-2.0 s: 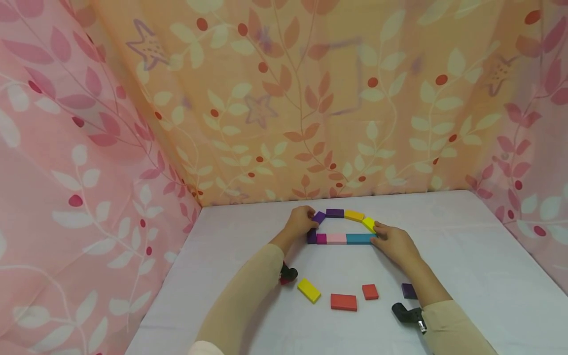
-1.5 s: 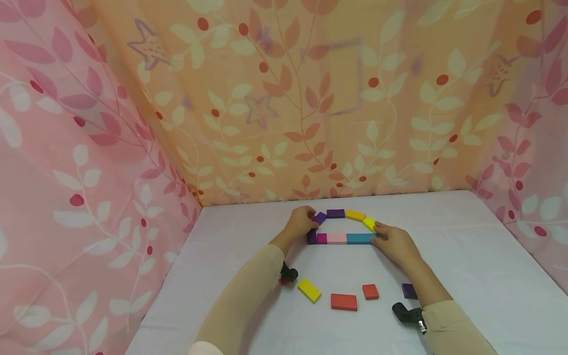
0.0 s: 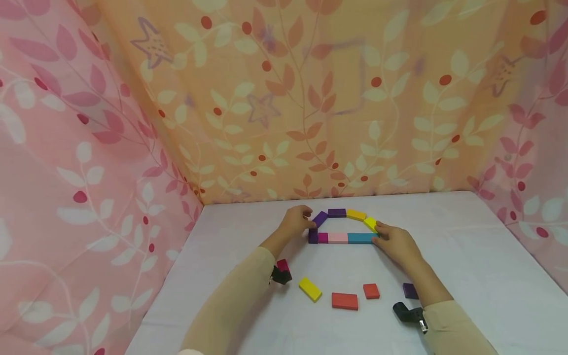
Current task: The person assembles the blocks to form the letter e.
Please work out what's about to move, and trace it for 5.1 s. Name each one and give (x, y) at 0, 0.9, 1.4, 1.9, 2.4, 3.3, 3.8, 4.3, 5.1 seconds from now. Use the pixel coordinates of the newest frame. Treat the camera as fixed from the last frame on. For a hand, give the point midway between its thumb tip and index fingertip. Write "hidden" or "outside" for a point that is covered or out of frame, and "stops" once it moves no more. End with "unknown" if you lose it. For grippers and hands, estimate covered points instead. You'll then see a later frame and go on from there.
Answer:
long magenta block: (283, 266) (283, 266) (283, 266) (283, 266) (283, 271) (283, 271) (282, 262) (295, 258) (312, 256)
left hand: (313, 219) (286, 234) (275, 249) (277, 261) (281, 271) (281, 273) (280, 264) (293, 257) (311, 255)

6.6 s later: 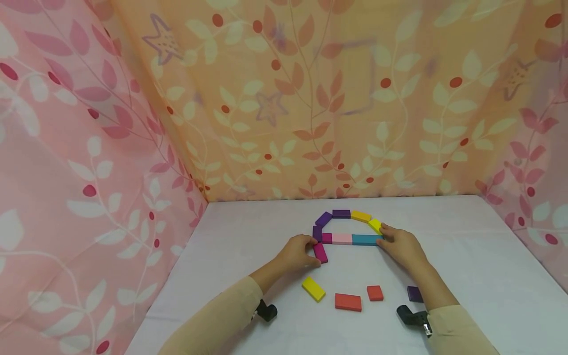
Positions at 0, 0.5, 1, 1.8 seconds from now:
left hand: (319, 254) (318, 254) (316, 253) (319, 240)

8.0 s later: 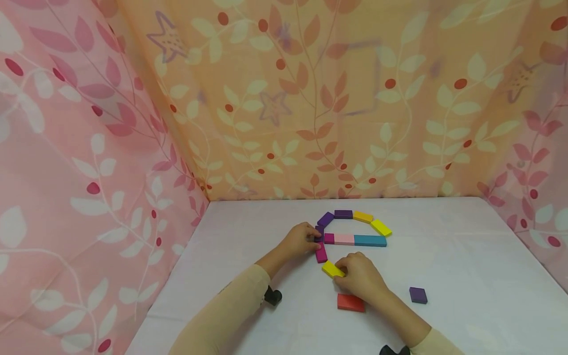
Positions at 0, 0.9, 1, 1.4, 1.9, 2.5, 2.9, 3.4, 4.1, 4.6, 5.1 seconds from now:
right hand: (334, 277) (333, 277) (332, 277) (332, 277) (332, 278) (332, 278) (332, 277) (339, 274) (348, 300) (348, 307) (349, 308)

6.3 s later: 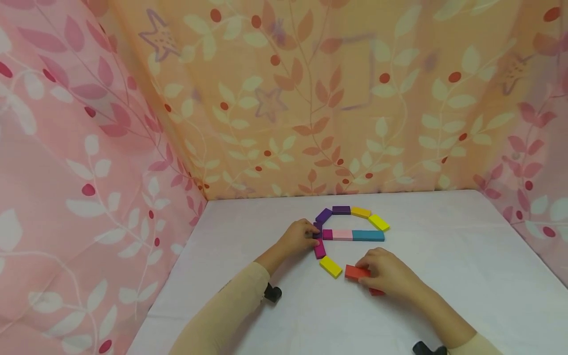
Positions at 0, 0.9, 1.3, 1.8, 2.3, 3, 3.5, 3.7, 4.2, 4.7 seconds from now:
left hand: (319, 239) (319, 239) (319, 239) (319, 239) (319, 239) (319, 240) (322, 241) (329, 249) (339, 271) (345, 278)

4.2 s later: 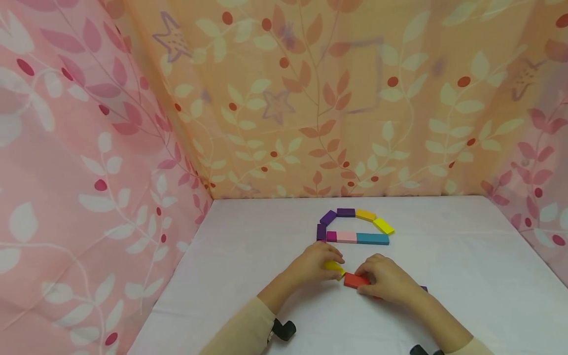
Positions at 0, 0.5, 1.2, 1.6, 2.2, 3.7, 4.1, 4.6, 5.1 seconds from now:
left hand: (343, 273) (349, 280) stops
right hand: (356, 288) (357, 288) (356, 287) (364, 282) (375, 293) (372, 290) (372, 289) (372, 289) (392, 278)

